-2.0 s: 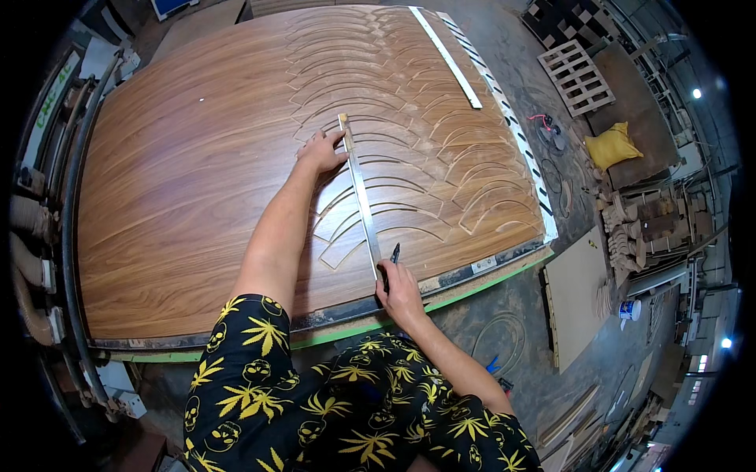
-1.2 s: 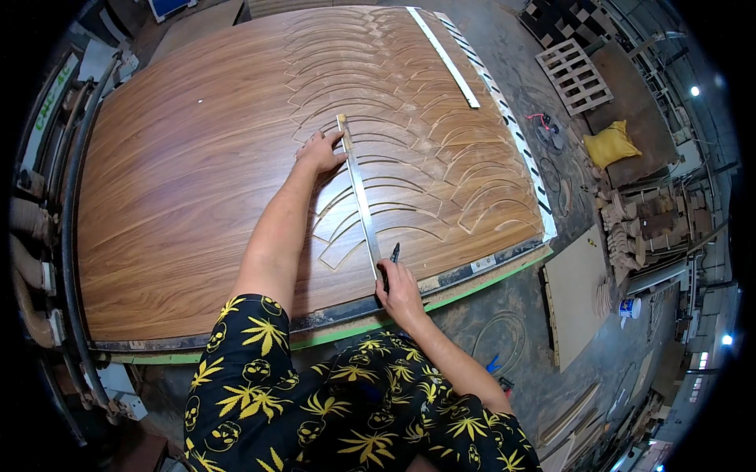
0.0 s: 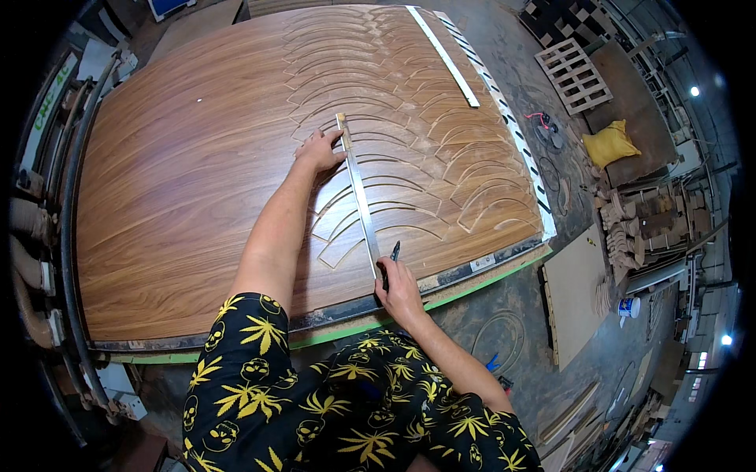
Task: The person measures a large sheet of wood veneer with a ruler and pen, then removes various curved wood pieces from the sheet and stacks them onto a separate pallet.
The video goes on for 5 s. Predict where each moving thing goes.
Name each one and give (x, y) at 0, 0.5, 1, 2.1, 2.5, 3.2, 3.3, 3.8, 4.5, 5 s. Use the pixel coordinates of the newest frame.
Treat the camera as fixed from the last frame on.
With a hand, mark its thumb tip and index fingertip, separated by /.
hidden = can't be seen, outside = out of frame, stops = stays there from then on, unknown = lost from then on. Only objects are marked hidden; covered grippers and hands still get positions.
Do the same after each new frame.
long metal ruler with brown stains: (359, 194) (359, 194) (360, 194) (452, 226) (566, 315) (586, 331) (588, 323) (582, 265) (573, 253) (449, 281)
black marker pen: (393, 256) (394, 255) (393, 257) (473, 304) (533, 381) (556, 401) (563, 394) (562, 344) (556, 337) (505, 337)
left hand: (347, 157)/(341, 131) (347, 157)/(341, 132) (344, 156)/(340, 131) (412, 233)/(406, 216) (538, 341)/(532, 343) (561, 369)/(557, 368) (562, 364)/(559, 364) (558, 333)/(557, 332) (555, 328)/(554, 325) (472, 313)/(464, 312)
right hand: (382, 281)/(384, 260) (381, 279)/(384, 261) (381, 280)/(383, 261) (456, 314)/(469, 291) (520, 381)/(539, 370) (549, 397)/(555, 390) (554, 391)/(561, 384) (557, 341)/(554, 338) (549, 334)/(545, 333) (489, 349)/(494, 336)

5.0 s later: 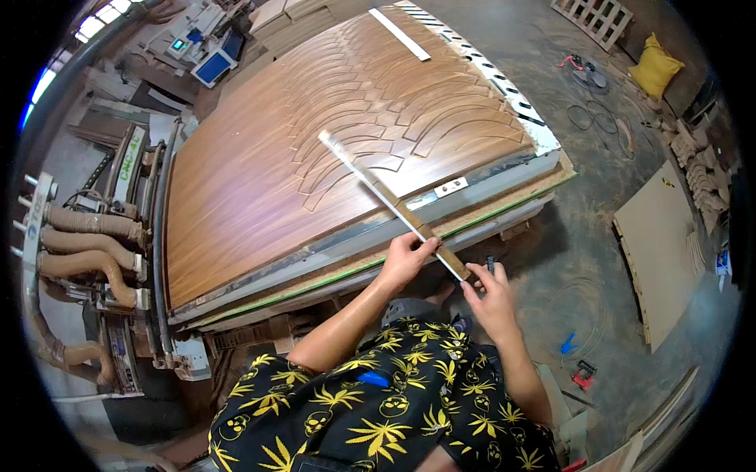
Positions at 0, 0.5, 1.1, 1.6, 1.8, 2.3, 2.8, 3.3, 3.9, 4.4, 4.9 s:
long metal ruler with brown stains: (393, 203) (337, 180) (339, 159) stops
black marker pen: (489, 269) (439, 251) (436, 245) (454, 250) stops
left hand: (437, 239)/(437, 243) (359, 215)/(353, 214) (350, 184)/(339, 166) (356, 187)/(344, 170) stops
right hand: (468, 285)/(473, 267) (424, 271)/(424, 260) (416, 262)/(418, 249) (434, 260)/(438, 248) (435, 261)/(438, 249) (433, 262)/(437, 249) (433, 264)/(437, 250) stops

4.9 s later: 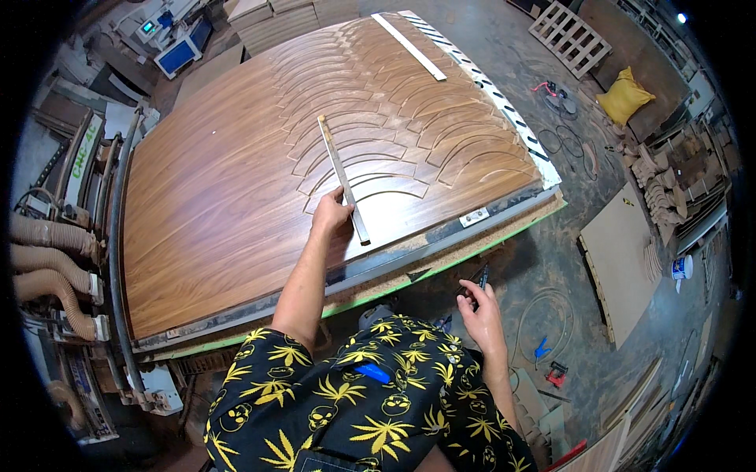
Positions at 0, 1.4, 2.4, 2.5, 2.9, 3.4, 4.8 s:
long metal ruler with brown stains: (341, 177) (344, 171) (336, 159) (336, 159) (336, 159) (338, 161) (371, 154)
left hand: (352, 208)/(339, 188) (346, 189)/(337, 176) (345, 185)/(336, 174) (346, 184)/(336, 174) (345, 184)/(336, 174) (346, 186)/(338, 174) (378, 192)/(379, 194)

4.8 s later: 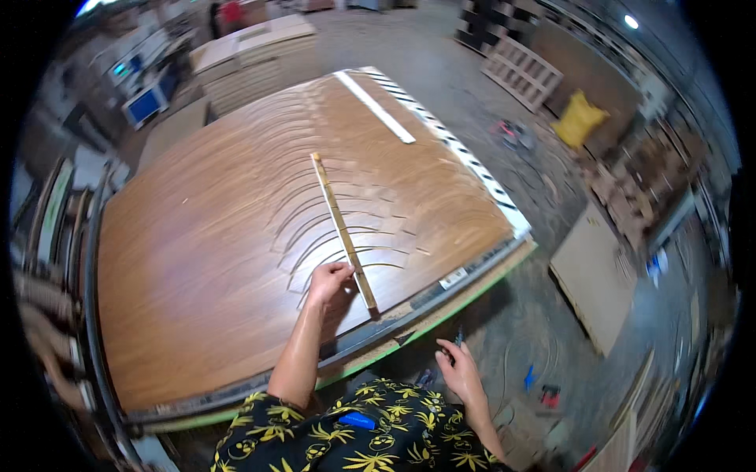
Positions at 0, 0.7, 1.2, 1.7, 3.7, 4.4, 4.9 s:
long metal ruler with brown stains: (341, 229) (521, 271) (591, 396) (581, 471) (600, 471) (582, 471) (582, 471)
black marker pen: (458, 342) (527, 371) (574, 455) outside (606, 447) (597, 461) (595, 461)
left hand: (354, 267)/(353, 268) (491, 317)/(490, 317) (557, 405)/(555, 401) (578, 456)/(576, 457) (598, 426)/(606, 443) (586, 456)/(591, 455) (583, 455)/(590, 453)
right hand: (437, 355)/(441, 341) (500, 370)/(499, 363) (558, 440)/(573, 438) outside (599, 439)/(599, 432) (564, 459)/(561, 464) (556, 470)/outside

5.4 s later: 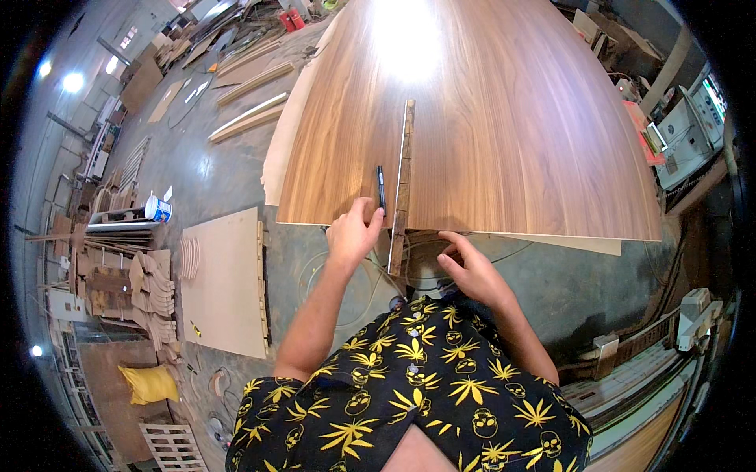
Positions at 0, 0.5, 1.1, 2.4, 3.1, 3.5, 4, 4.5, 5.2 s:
left hand: (381, 213)/(367, 200) (382, 234)/(373, 240) outside/(319, 468) (194, 451)/(197, 445) (285, 458)/(295, 458) outside outside outside outside
right hand: (444, 258)/(445, 234) (440, 259)/(440, 238) (361, 306)/(348, 297) (239, 302)/(245, 298) (218, 386)/(220, 383) (226, 431)/(226, 428) outside outside outside

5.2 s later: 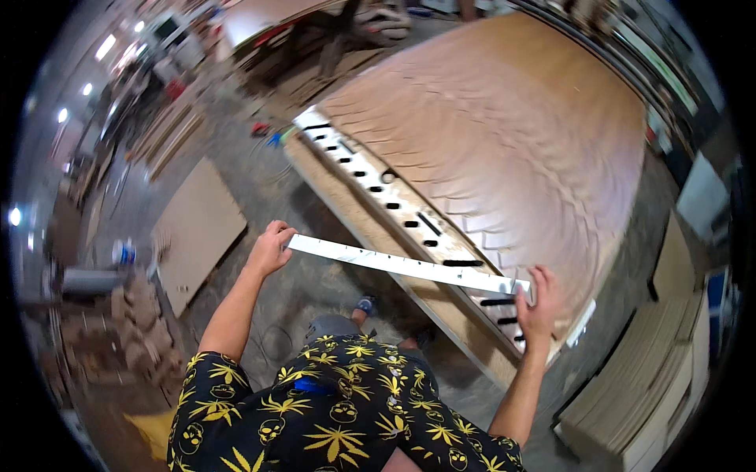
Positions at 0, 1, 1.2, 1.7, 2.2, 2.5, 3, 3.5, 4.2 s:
long white strip: (405, 267) (239, 221) (235, 204) (204, 192) (200, 196) (200, 196) (200, 196) (200, 196) hidden
left hand: (289, 249)/(295, 233) (210, 278)/(200, 268) (242, 315)/(236, 310) (230, 308)/(231, 309) (181, 272)/(182, 274) (213, 229)/(216, 227) (256, 185)/(262, 179) (323, 131)/(332, 118) (336, 133)/(345, 127)
right hand: (523, 290)/(533, 271) (294, 210)/(292, 198) (272, 203)/(273, 194) (218, 205)/(224, 200) (249, 205)/(263, 201) (288, 230)/(304, 232) (320, 314)/(328, 318) (329, 199)/(342, 191) (353, 155)/(359, 141)

